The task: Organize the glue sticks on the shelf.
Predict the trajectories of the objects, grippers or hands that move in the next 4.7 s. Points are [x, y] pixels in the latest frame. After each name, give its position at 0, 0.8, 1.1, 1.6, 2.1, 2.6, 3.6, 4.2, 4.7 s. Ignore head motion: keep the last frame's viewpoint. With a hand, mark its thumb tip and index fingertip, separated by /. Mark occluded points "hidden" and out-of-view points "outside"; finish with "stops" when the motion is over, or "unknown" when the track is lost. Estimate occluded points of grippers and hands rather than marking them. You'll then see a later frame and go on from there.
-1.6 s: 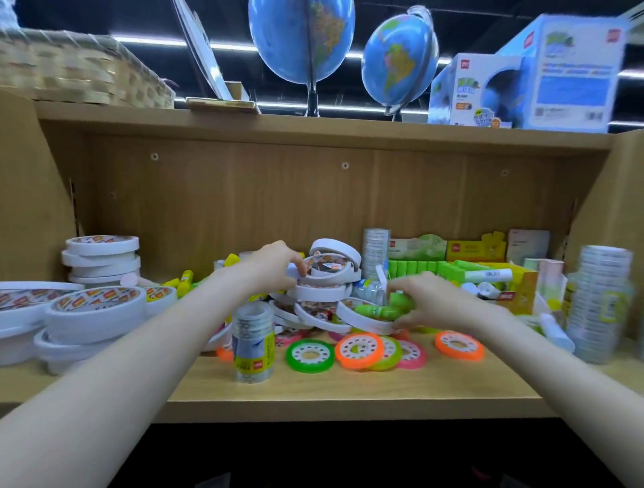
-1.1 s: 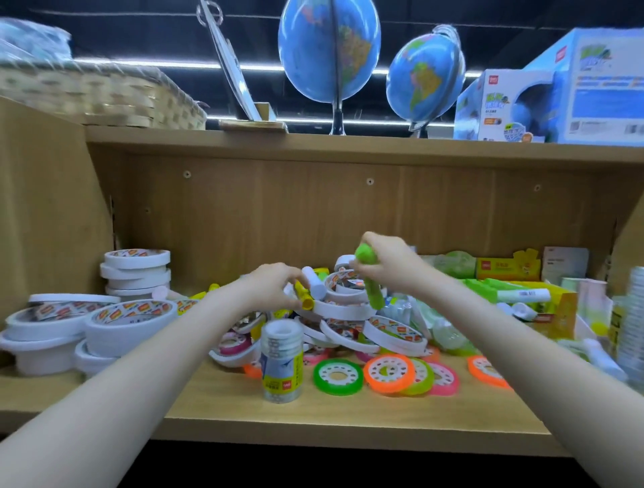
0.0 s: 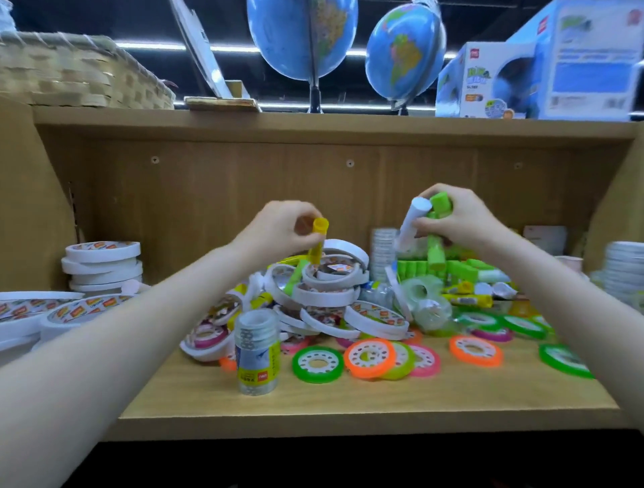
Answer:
green glue sticks: [438, 233] [469, 270] [500, 223] [491, 253] [503, 261] [503, 261] hidden hidden hidden
white glue stick: [412, 223] [446, 257] [447, 263] stops
yellow glue stick: [318, 239] [437, 269] [437, 270] [446, 288] stops
white tape roll: [213, 328] [213, 328] [213, 328] [213, 328] [213, 328] [213, 328] [166, 273] [14, 281] outside
left hand: [320, 232]/[321, 228] [426, 256]/[424, 255] [425, 255]/[424, 243] [438, 266]/[446, 262] [438, 258]/[443, 253] [259, 255]/[269, 257] [160, 254]/[156, 251] [1, 260]/outside [108, 351]/[54, 342]
right hand: [413, 223]/[414, 207] [446, 250]/[450, 237] [502, 194]/[500, 204] [485, 236]/[494, 242] [490, 240]/[498, 235] [322, 239]/[317, 235] [241, 266]/[226, 256] [184, 261]/[175, 257] [171, 298]/[153, 293]

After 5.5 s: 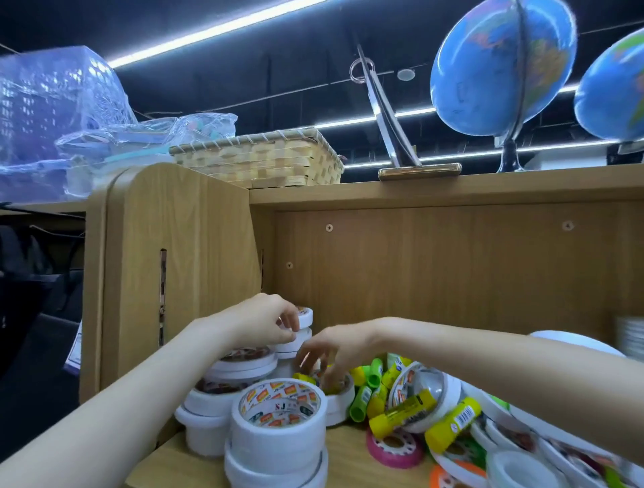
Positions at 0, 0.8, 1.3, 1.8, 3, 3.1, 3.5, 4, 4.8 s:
pastel pink glue stick: hidden hidden [316, 352] [361, 305] outside outside outside outside outside
pair of yellow glue sticks: hidden [357, 358] [349, 356] [456, 291] outside outside outside outside outside
left hand: [299, 332]/[303, 330] [319, 367]/[325, 351] [318, 337]/[329, 333] [357, 289]/[365, 287] outside outside outside outside outside
right hand: [323, 380]/[298, 362] [363, 381]/[328, 356] [345, 378]/[353, 369] [427, 302]/[416, 295] outside outside outside outside outside

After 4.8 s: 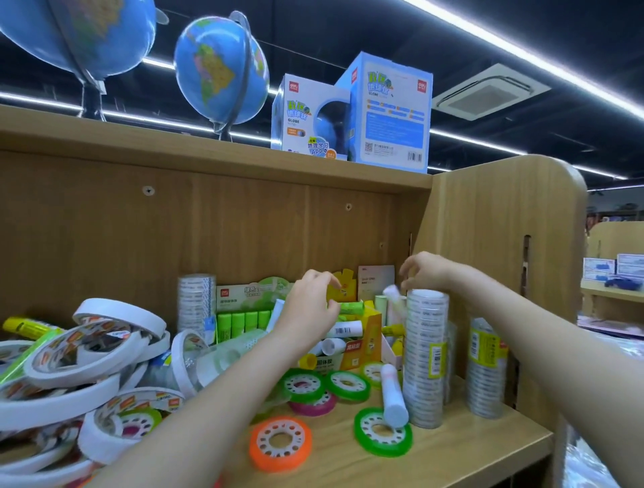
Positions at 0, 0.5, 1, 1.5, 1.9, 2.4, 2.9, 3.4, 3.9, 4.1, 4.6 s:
yellow glue stick: outside outside outside outside outside outside outside [39, 285] [325, 245] [355, 248] [397, 257]
yellow glue stick: hidden hidden hidden outside outside outside outside outside [283, 272] [336, 282] [393, 286]
yellow glue stick: hidden hidden hidden outside outside outside outside outside [175, 232] [271, 256] [328, 262]
green glue stick: hidden hidden hidden outside outside outside outside outside [160, 277] [259, 294] [328, 292]
left hand: [331, 292]/[340, 280] [195, 257]/[210, 246] outside outside outside outside outside outside [166, 251]/[172, 244] [259, 273]/[264, 266] [318, 275]/[321, 267]
right hand: [401, 284]/[400, 275] [267, 249]/[264, 246] outside outside outside outside outside outside [283, 253]/[288, 247] [335, 264]/[340, 251] [389, 269]/[393, 254]

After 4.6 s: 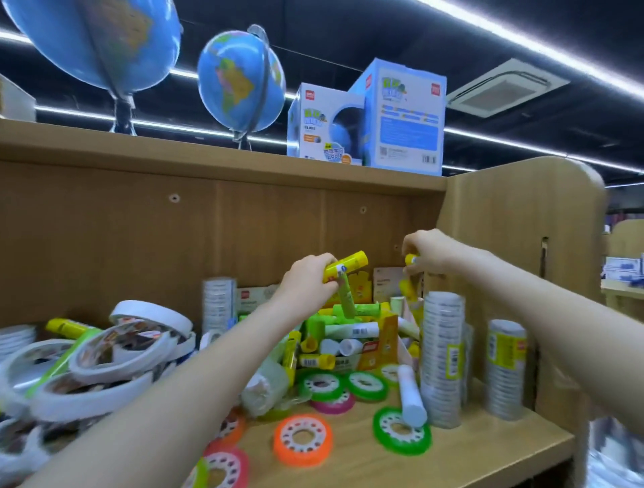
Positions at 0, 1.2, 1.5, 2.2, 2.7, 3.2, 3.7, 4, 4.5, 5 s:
yellow glue stick: [345, 266] [373, 253] [382, 281] [411, 299] hidden hidden hidden hidden hidden hidden
green glue stick: [345, 295] [367, 307] [363, 304] [353, 295] [358, 293] [317, 291] [329, 303] hidden hidden hidden
green glue stick: hidden [416, 276] [412, 314] hidden hidden hidden hidden hidden hidden hidden
left hand: [335, 278]/[338, 270] [384, 263]/[371, 262] [382, 290]/[371, 275] [355, 297]/[374, 275] [366, 287]/[362, 271] [290, 302]/[289, 284] [272, 315]/[282, 307] [215, 313]/[230, 304] [104, 350]/[129, 344] [83, 364]/[113, 358]
right hand: [404, 271]/[408, 256] [414, 278]/[416, 269] [399, 257]/[396, 266] [421, 285]/[412, 278] [416, 257]/[406, 259] [342, 292]/[332, 285] [355, 287]/[339, 281] [317, 295]/[300, 290] [306, 372]/[308, 360] [325, 408]/[318, 385]

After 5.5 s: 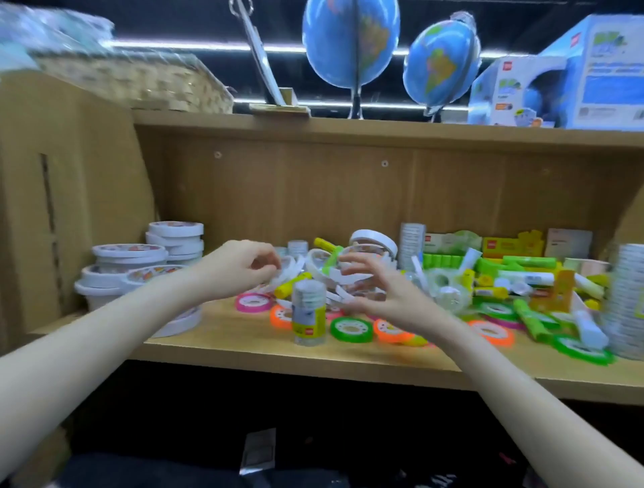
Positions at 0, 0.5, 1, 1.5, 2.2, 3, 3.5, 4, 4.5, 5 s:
pack of clear tape rolls: [309, 312] [275, 278] [252, 303] stops
slim yellow glue stick: hidden hidden hidden hidden [239, 210] [378, 229] [463, 239] [456, 254] stops
bunch of slim green glue sticks: [240, 276] [240, 276] [240, 276] [233, 274] [278, 213] [426, 236] [492, 240] [490, 238] [487, 243] [490, 247]
yellow glue stick: [290, 287] [290, 287] [290, 287] [290, 287] [290, 287] [298, 277] [381, 226] [434, 246] [446, 259] [455, 254]
left hand: [274, 266]/[282, 270] [208, 266]/[215, 269] [211, 245]/[219, 247] [208, 251]/[214, 254] [209, 221]/[218, 227] [288, 280]/[286, 268] [378, 235]/[372, 226] [430, 244]/[426, 238] [436, 255]/[433, 249] [451, 260]/[451, 262]
right hand: [338, 303]/[335, 262] [260, 285]/[271, 255] [245, 247]/[254, 248] [223, 286]/[215, 273] [254, 212]/[255, 203] [395, 235]/[398, 227] [467, 233]/[472, 229] [467, 224]/[479, 228] [470, 234]/[480, 226] [469, 244]/[475, 240]

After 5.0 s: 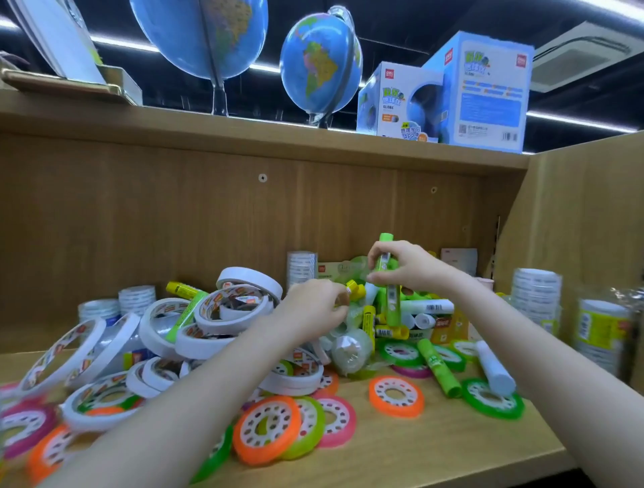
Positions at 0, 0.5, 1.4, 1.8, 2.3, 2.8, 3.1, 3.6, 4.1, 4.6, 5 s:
bunch of slim green glue sticks: [388, 277] [385, 295] [429, 269] [426, 265] [405, 283] hidden hidden hidden [402, 290] stops
yellow glue stick: [350, 289] [342, 292] hidden hidden hidden hidden hidden [334, 301] hidden hidden hidden
green glue stick: hidden [393, 332] [390, 336] [377, 307] [373, 316] [370, 305] [370, 285] [386, 278] hidden hidden hidden
thin white tape roll: hidden hidden hidden hidden hidden hidden hidden [311, 341] [311, 341] [303, 337] [296, 333]
left hand: [346, 298]/[347, 299] [340, 309]/[346, 300] [374, 321]/[388, 307] [375, 301]/[376, 290] [381, 311]/[380, 303] [372, 296]/[366, 286] [368, 276]/[363, 272] [311, 305]/[321, 303] [251, 340]/[261, 334] [194, 397]/[207, 349] [215, 387]/[223, 324]
right hand: [365, 276]/[372, 270] [365, 277]/[371, 273] [419, 251]/[418, 253] [410, 241]/[423, 241] [406, 287]/[402, 273] [398, 293]/[391, 283] [385, 301]/[379, 288] [392, 268]/[386, 257] [334, 324]/[329, 320] [274, 388]/[277, 370] [282, 376]/[281, 321]

